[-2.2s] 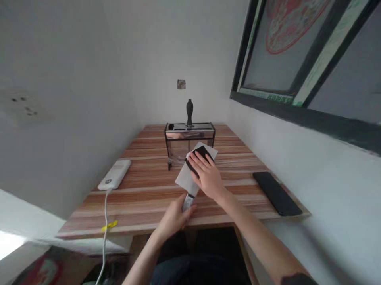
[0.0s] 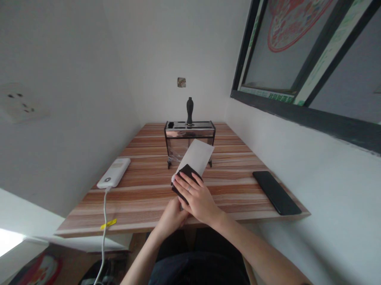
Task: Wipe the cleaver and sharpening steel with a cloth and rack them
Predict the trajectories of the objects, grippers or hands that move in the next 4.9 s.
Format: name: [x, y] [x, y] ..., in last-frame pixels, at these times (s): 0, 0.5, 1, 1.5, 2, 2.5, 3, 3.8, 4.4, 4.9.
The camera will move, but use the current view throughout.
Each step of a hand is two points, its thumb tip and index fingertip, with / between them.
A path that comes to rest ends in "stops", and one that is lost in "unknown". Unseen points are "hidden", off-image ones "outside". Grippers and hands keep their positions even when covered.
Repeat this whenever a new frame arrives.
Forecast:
black and white cloth: [186, 180] [192, 167] [204, 146] [198, 161] [185, 183] [195, 161] [205, 146] [186, 179] [191, 165] [204, 147]
left hand: [188, 210]/[187, 215] [193, 204]/[192, 204] [194, 205]/[191, 207] [194, 205]/[192, 206] [188, 210]/[189, 213] [194, 204]/[193, 205] [194, 205]/[191, 207] [190, 207]/[189, 210] [194, 204]/[191, 205] [194, 205]/[191, 206]
right hand: [180, 198]/[172, 183] [187, 183]/[178, 168] [198, 155]/[195, 141] [190, 175]/[185, 160] [177, 202]/[170, 185] [189, 176]/[183, 162] [202, 155]/[196, 143] [182, 197]/[172, 182] [188, 182]/[178, 168] [200, 157]/[194, 144]

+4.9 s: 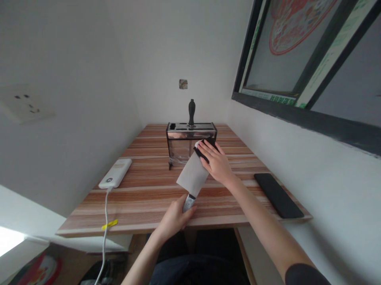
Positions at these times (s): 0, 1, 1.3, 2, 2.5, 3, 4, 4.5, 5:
steel cleaver: [195, 172] [195, 165] [195, 164] [194, 172] [194, 171] [195, 166] [194, 173] [195, 167] [193, 174]
black and white cloth: [206, 148] [190, 181] [189, 176] [203, 147] [193, 169] [186, 180] [200, 156] [187, 183] [198, 159]
right hand: [201, 158]/[196, 146] [189, 202]/[177, 190] [186, 196]/[176, 182] [199, 158]/[195, 145] [188, 186]/[180, 173] [183, 198]/[174, 185] [197, 169]/[189, 156] [183, 204]/[174, 189] [195, 173]/[187, 161]

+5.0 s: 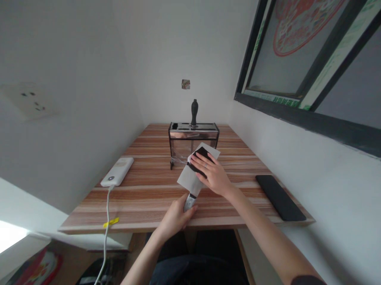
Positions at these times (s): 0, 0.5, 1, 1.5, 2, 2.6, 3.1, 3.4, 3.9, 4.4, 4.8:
steel cleaver: [194, 174] [196, 173] [196, 167] [195, 172] [196, 173] [197, 167] [195, 173] [197, 173] [201, 171] [195, 169] [186, 164]
black and white cloth: [199, 159] [207, 151] [189, 180] [195, 165] [207, 149] [188, 183] [199, 161] [209, 149] [226, 147] [224, 172] [221, 178]
left hand: [196, 206]/[193, 207] [196, 207]/[193, 208] [192, 209]/[191, 210] [196, 206]/[193, 207] [196, 207]/[193, 209] [191, 210]/[189, 217] [197, 206]/[194, 207] [197, 207]/[194, 209] [197, 208]/[195, 209] [195, 207]/[194, 204] [184, 199]/[183, 195]
right hand: [196, 174]/[188, 161] [201, 163]/[196, 151] [185, 199]/[176, 185] [191, 180]/[183, 167] [202, 161]/[198, 148] [183, 203]/[174, 188] [194, 176]/[187, 163] [205, 161]/[199, 148] [227, 150]/[221, 141] [232, 161]/[229, 162] [223, 166]/[220, 168]

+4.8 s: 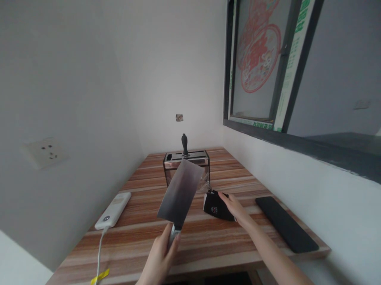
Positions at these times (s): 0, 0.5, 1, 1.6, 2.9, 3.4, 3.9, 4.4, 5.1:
steel cleaver: [181, 195] [167, 155] [177, 108] [185, 116] [193, 127] [191, 132] stops
black and white cloth: [219, 206] [216, 208] [216, 206] [208, 209] stops
left hand: [180, 236]/[179, 230] [157, 193]/[156, 188] [155, 137]/[151, 136] [163, 107]/[157, 102] [176, 111]/[177, 108] [176, 115]/[176, 113] [176, 114]/[177, 113] [175, 113]/[176, 110] [174, 114]/[174, 110]
right hand: [219, 192]/[217, 194] [218, 194]/[214, 193] [217, 197]/[214, 190] [211, 216]/[204, 211] [206, 222]/[204, 219] stops

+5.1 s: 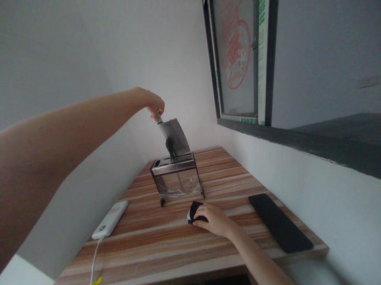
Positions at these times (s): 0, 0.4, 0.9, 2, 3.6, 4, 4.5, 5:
steel cleaver: [175, 138] [175, 138] [179, 142] [182, 152] [185, 172] stops
left hand: [155, 121]/[157, 117] [157, 122]/[159, 119] [163, 127]/[165, 126] [167, 140]/[169, 140] [182, 155]/[184, 149] [175, 156]/[178, 152] stops

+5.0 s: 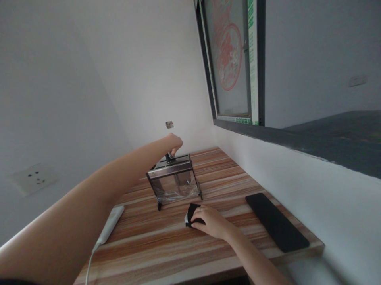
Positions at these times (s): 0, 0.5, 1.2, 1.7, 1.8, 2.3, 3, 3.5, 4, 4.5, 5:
steel cleaver: [183, 176] [181, 177] [181, 177] [181, 177] [181, 177] [181, 177] [181, 177] [181, 177] [181, 177] [184, 177] [200, 173]
black and white cloth: [193, 215] [194, 215] [199, 217] [203, 218] [208, 219] [219, 225] stops
clear knife rack with black frame: [174, 180] [174, 180] [174, 180] [174, 180] [174, 180] [174, 180] [174, 180] [174, 180] [175, 179] [177, 179] [195, 175]
left hand: [172, 158]/[175, 152] [184, 139]/[185, 138] [180, 209]/[183, 209] [193, 226]/[196, 217] [197, 229]/[200, 220] [210, 238]/[214, 230] [146, 187]/[148, 182] [158, 191]/[160, 176] [157, 191]/[161, 177] [159, 188]/[162, 176] [177, 187]/[177, 174]
right hand: [192, 226]/[189, 224] [192, 224]/[189, 223] [208, 204]/[208, 205] [214, 211]/[216, 211] [217, 209]/[219, 208] [227, 214]/[224, 209] [209, 190]/[208, 184] [193, 183]/[188, 170] [193, 182]/[187, 169] [196, 181]/[191, 169] [214, 177]/[207, 165]

